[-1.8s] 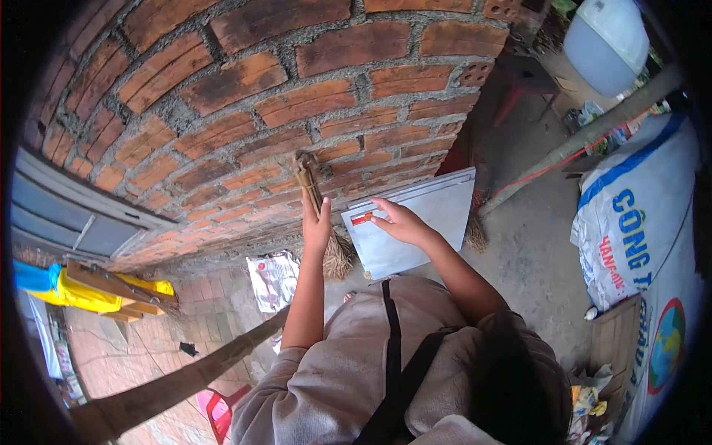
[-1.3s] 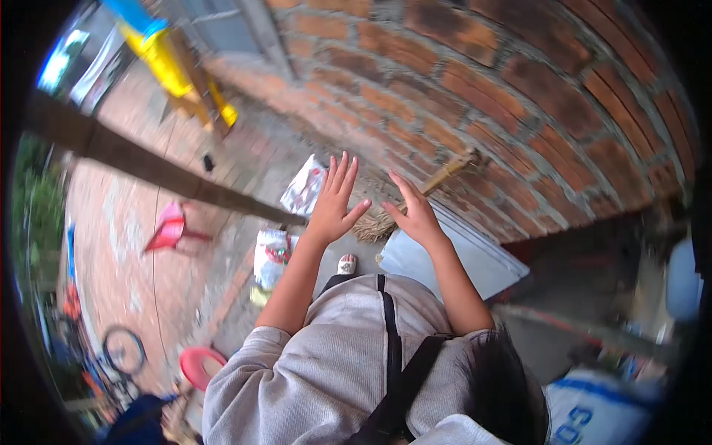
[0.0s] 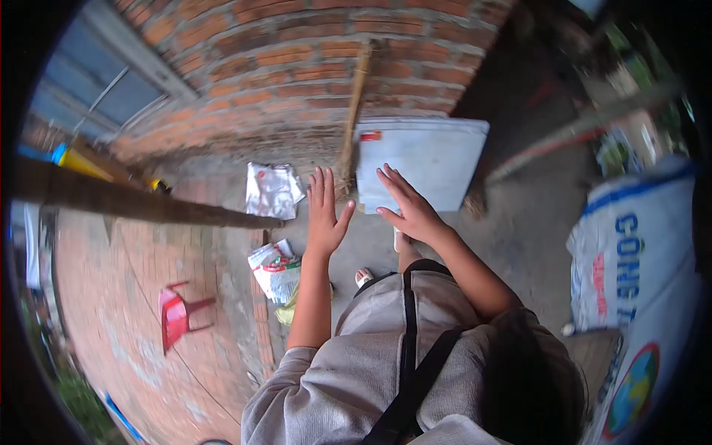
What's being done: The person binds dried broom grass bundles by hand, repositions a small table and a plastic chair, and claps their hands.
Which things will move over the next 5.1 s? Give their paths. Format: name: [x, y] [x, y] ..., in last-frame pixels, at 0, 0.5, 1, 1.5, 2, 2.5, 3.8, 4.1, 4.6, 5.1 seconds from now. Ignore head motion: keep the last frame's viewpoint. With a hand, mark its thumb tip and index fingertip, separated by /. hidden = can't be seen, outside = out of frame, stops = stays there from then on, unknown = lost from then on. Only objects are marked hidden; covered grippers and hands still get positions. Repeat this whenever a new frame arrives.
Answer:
right hand: [374, 208]/[372, 169] [478, 230]/[489, 200] [527, 211]/[535, 183] [506, 234]/[515, 200] [491, 291]/[517, 260] [500, 315]/[529, 285] [581, 311]/[601, 296] [568, 306]/[588, 287] [564, 306]/[585, 289] [589, 295]/[606, 281]

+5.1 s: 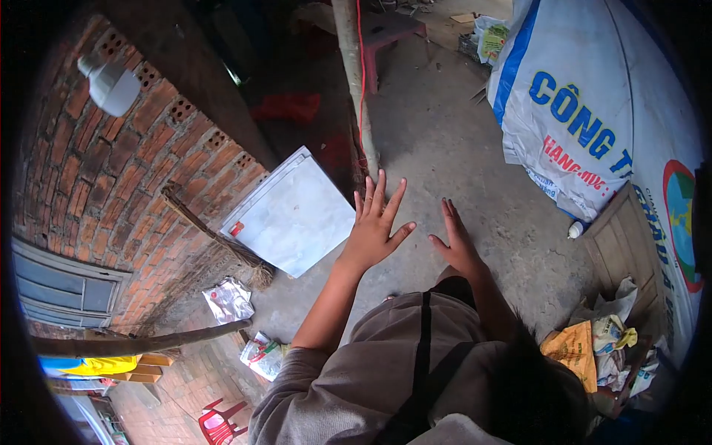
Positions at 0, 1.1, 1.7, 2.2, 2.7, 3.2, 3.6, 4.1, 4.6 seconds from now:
small pink plastic table: [387, 32] [387, 32] [387, 32] [387, 32] [387, 32] [387, 32] [377, 39] [379, 36] [380, 18]
small black object: [376, 30] [376, 30] [376, 30] [376, 30] [378, 32] [335, 66] [291, 102] stops
left hand: [414, 224]/[404, 182] [442, 64]/[429, 49] unknown
right hand: [434, 237]/[447, 202] [490, 65]/[489, 51] [441, 12]/[433, 1] [410, 9]/[403, 2] [392, 22]/[388, 20] [399, 30]/[399, 31] [421, 26]/[424, 25] [416, 26]/[418, 29] [421, 8]/[422, 11]

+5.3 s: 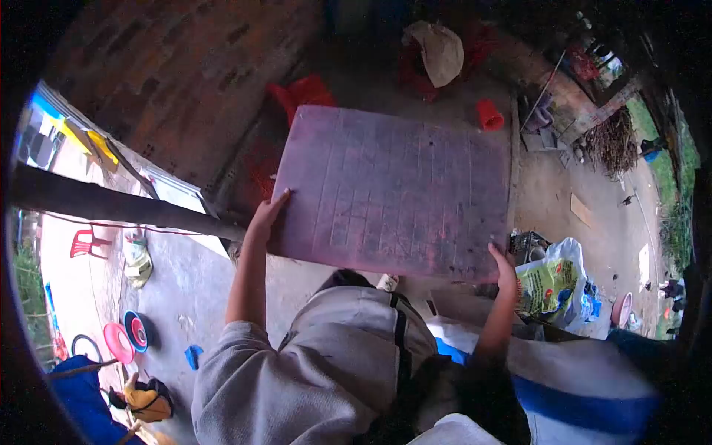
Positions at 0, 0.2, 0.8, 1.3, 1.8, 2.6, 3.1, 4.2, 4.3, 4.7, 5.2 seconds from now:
small pink plastic table: [395, 195] [368, 225] [294, 342] [221, 366] [169, 337] [161, 302] [174, 289] [181, 283] stops
left hand: [287, 191]/[286, 202] [259, 223]/[262, 228] [200, 347]/[209, 344] [154, 367]/[160, 367] [121, 340]/[129, 342] [119, 296]/[124, 302] [137, 284]/[136, 279] [91, 312]/[86, 301] [90, 316]/[84, 304] [79, 321]/[74, 310] [68, 305]/[64, 300]
right hand: [492, 245]/[495, 239] [465, 290]/[472, 282] [388, 413]/[396, 403] [287, 429]/[300, 421] [197, 389]/[211, 386] [179, 331]/[194, 336] [183, 328]/[193, 328] [99, 317]/[101, 311] [95, 320]/[96, 312] [80, 316]/[76, 305] [67, 296]/[63, 284]

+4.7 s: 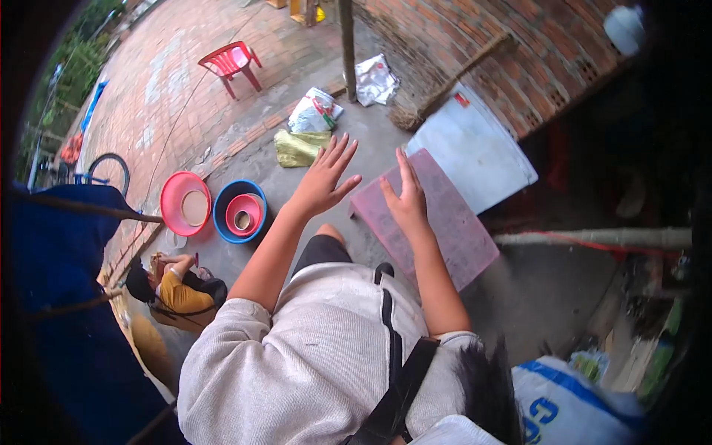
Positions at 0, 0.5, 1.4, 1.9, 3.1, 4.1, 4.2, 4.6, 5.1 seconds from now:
red plastic chair: [230, 65] [230, 65] [230, 65] [230, 65] [230, 64] [214, 27] [219, 25] [222, 23] [233, 32]
left hand: [369, 185]/[366, 148] [227, 107]/[218, 90] [176, 53]/[165, 52] unknown
right hand: [384, 180]/[401, 152] [253, 90]/[263, 65] unknown

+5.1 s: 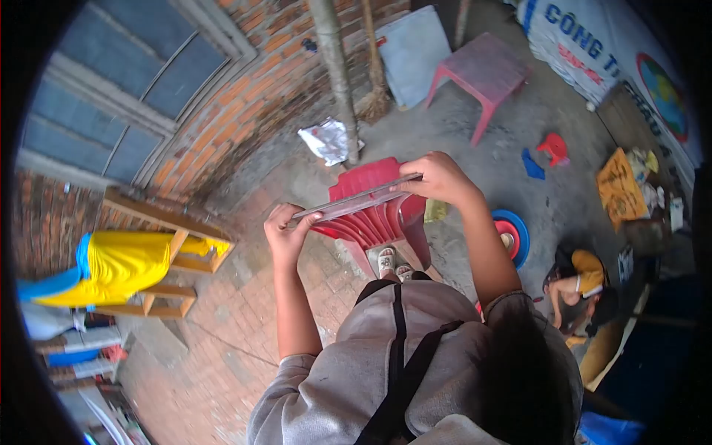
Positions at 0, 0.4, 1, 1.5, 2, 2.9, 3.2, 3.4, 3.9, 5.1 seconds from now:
red plastic chair: [369, 209] [390, 165] [477, 116] [541, 107] [568, 100] [562, 78] [558, 83] [559, 84] [551, 106] [618, 81]
left hand: [319, 216]/[306, 217] [351, 137]/[335, 140] [477, 104]/[465, 99] [551, 105]/[546, 99] [568, 113]/[568, 107] [569, 77]/[573, 79] [565, 86]/[569, 85] [570, 88]/[572, 85] [561, 119]/[563, 116] [626, 80]/[626, 72]
right hand: [398, 190]/[412, 183] [451, 138]/[462, 126] [554, 112]/[508, 117] [575, 110]/[563, 106] [582, 105]/[579, 104] [579, 83]/[576, 85] [575, 85]/[573, 87] [575, 83]/[573, 86] [573, 115]/[570, 115] [630, 90]/[633, 84]

